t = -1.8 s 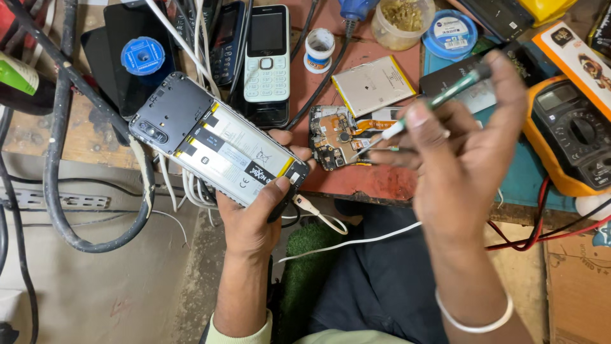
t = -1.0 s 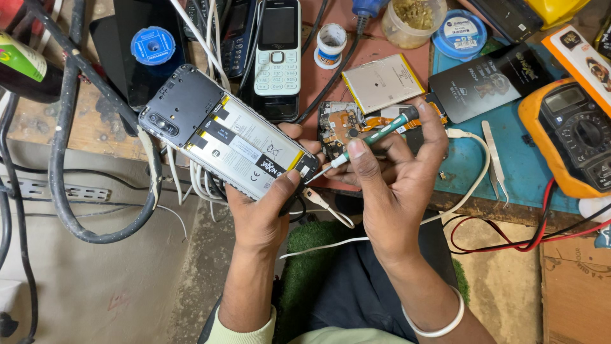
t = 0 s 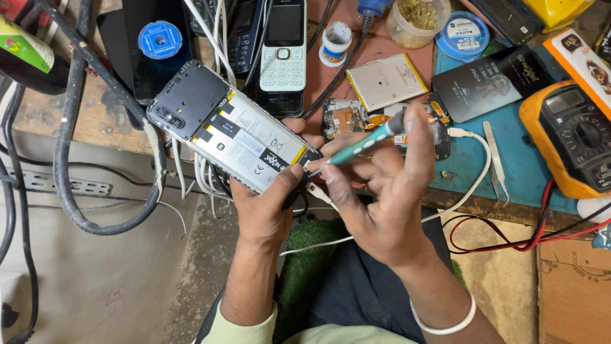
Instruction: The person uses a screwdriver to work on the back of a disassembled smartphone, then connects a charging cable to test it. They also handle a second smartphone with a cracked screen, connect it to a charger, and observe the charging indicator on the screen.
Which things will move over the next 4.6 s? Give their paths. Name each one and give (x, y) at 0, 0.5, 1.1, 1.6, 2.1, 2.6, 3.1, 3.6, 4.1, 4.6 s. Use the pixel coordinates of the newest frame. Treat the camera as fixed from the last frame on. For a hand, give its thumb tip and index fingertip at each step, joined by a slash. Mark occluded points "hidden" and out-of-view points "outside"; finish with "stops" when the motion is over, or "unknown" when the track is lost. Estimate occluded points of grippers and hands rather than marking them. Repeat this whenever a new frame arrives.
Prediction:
black smartphone with back cover off and silver battery: (234, 133) (233, 133) (237, 137) (236, 140) (234, 144) (235, 149) (236, 145) (238, 140) (237, 138) (236, 144)
green precision screwdriver: (359, 148) (370, 139) (373, 140) (354, 153) (311, 161) (322, 156) (320, 157) (277, 179) hidden hidden
left hand: (297, 171)/(289, 126) (296, 172)/(290, 126) (289, 181)/(291, 129) (281, 184)/(293, 128) (226, 161)/(267, 126) (196, 169)/(265, 132) (197, 166)/(265, 126) (200, 161)/(244, 126) (192, 153)/(247, 130) (194, 166)/(249, 134)
right hand: (331, 171)/(412, 107) (344, 157)/(441, 92) (344, 160)/(444, 108) (320, 169)/(404, 110) (302, 181)/(328, 122) (308, 175)/(346, 118) (304, 176)/(343, 124) (272, 196)/(265, 149) (283, 195)/(282, 150) (282, 213)/(280, 173)

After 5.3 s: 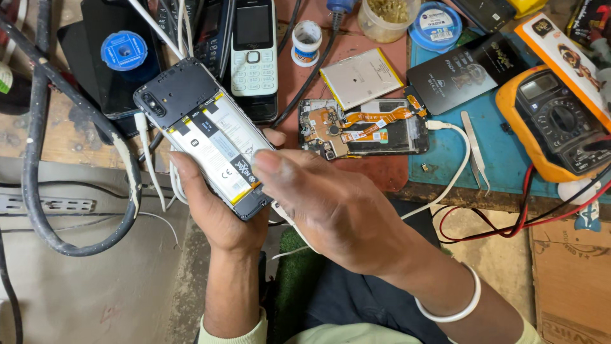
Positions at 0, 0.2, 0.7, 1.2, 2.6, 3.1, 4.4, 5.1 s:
black smartphone with back cover off and silver battery: (210, 138) (212, 137) (209, 136) (208, 136) (208, 137) (200, 138) (265, 128) (223, 152)
green precision screwdriver: hidden (318, 152) (312, 154) (284, 179) (278, 180) (344, 135) (344, 118) (505, 21)
left hand: (167, 156)/(237, 124) (167, 155)/(237, 121) (165, 154)/(235, 115) (161, 155)/(238, 118) (162, 157)/(236, 122) (167, 168)/(245, 132) (311, 175)/(230, 106) (226, 180)/(246, 127)
right hand: (276, 196)/(276, 150) (298, 181)/(353, 95) (298, 181)/(343, 100) (274, 199)/(284, 147) (268, 200)/(280, 141) (323, 163)/(359, 79) (320, 130)/(320, 140) (488, 61)/(473, 31)

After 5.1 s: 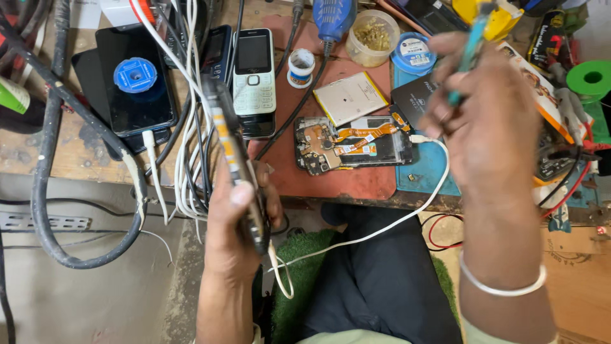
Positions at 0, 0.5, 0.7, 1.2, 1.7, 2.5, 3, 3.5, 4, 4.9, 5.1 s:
black smartphone with back cover off and silver battery: (235, 164) (228, 151) (229, 151) (230, 152) (230, 151) (231, 147) (228, 146) (225, 145) (229, 147) (233, 151) (232, 154)
green precision screwdriver: (470, 53) outside outside outside outside (330, 169) (299, 187) (291, 191) (252, 210) hidden hidden
left hand: (240, 187)/(252, 143) (195, 164)/(247, 120) (197, 163)/(249, 120) (197, 164)/(249, 121) (198, 164)/(249, 122) (184, 162)/(252, 118) (182, 162)/(250, 117) (180, 160)/(249, 117) (180, 166)/(252, 128) (179, 172)/(256, 132) (178, 170)/(259, 131)
right hand: (459, 83)/(445, 60) outside outside outside outside (320, 184)/(394, 116) (292, 202)/(338, 159) (283, 208)/(326, 162) (241, 223)/(247, 177) (236, 244)/(216, 216) (238, 250)/(203, 221)

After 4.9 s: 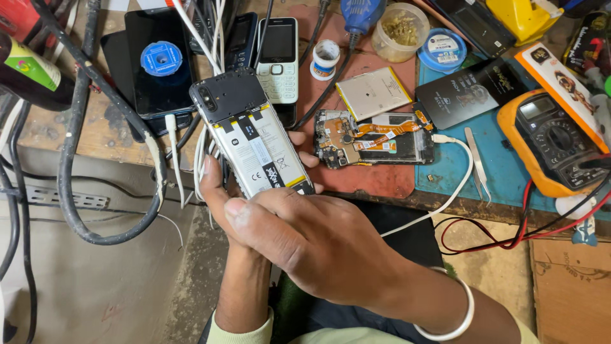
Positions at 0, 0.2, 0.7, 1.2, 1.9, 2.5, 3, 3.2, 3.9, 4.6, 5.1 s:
green precision screwdriver: hidden hidden (567, 4) outside outside (337, 159) (328, 165) (319, 175) (289, 177) (299, 179) (286, 192)
left hand: (199, 161)/(277, 126) (199, 159)/(280, 125) (203, 157)/(275, 119) (204, 156)/(275, 119) (204, 155)/(276, 118) (206, 149)/(276, 116) (203, 149)/(275, 117) (203, 151)/(275, 118) (203, 154)/(265, 119) (200, 159)/(264, 126) (200, 160)/(268, 125)
right hand: (252, 236)/(237, 206) (254, 243)/(224, 210) outside (547, 1)/outside outside (328, 168)/(388, 118) (321, 180)/(374, 131) (307, 188)/(358, 141) (281, 198)/(300, 142) (284, 198)/(324, 139) (286, 205)/(289, 157)

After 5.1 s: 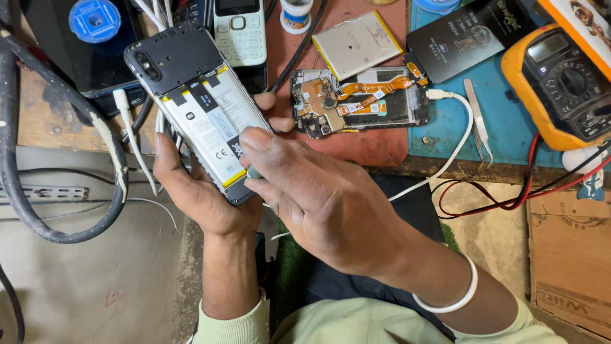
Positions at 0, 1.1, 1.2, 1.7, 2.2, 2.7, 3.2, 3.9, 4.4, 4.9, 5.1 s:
black smartphone with back cover off and silver battery: (202, 113) (212, 122) (212, 120) (211, 120) (212, 120) (211, 120) (215, 114) (207, 111) stops
green precision screwdriver: (253, 172) hidden hidden outside outside outside outside (294, 163) (293, 166) (291, 167) (261, 202)
left hand: (152, 141)/(231, 92) (151, 141)/(230, 80) (151, 141)/(231, 82) (146, 140)/(229, 81) (146, 141)/(229, 82) (146, 140)/(231, 80) (155, 134)/(239, 80) (153, 127)/(233, 75) stops
right hand: (257, 187)/(247, 131) outside outside outside outside outside (474, 4)/outside (279, 182)/(344, 123) (277, 184)/(338, 130) (276, 187)/(337, 133) (246, 206)/(271, 159)

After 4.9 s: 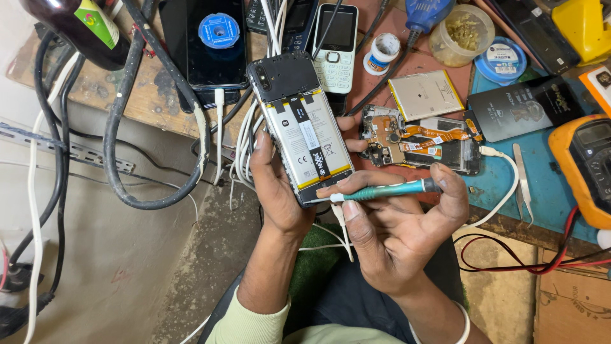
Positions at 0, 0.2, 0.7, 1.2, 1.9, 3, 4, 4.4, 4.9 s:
green precision screwdriver: (374, 192) (355, 216) (333, 203) (319, 198) (327, 198) outside outside (575, 116) (430, 206)
right hand: (350, 206)/(430, 172) (326, 216)/(391, 182) (306, 215)/(339, 181) (308, 218)/(345, 172) (310, 212)/(349, 169) outside/(610, 29) outside (557, 130)/(594, 117) (410, 209)/(501, 205)

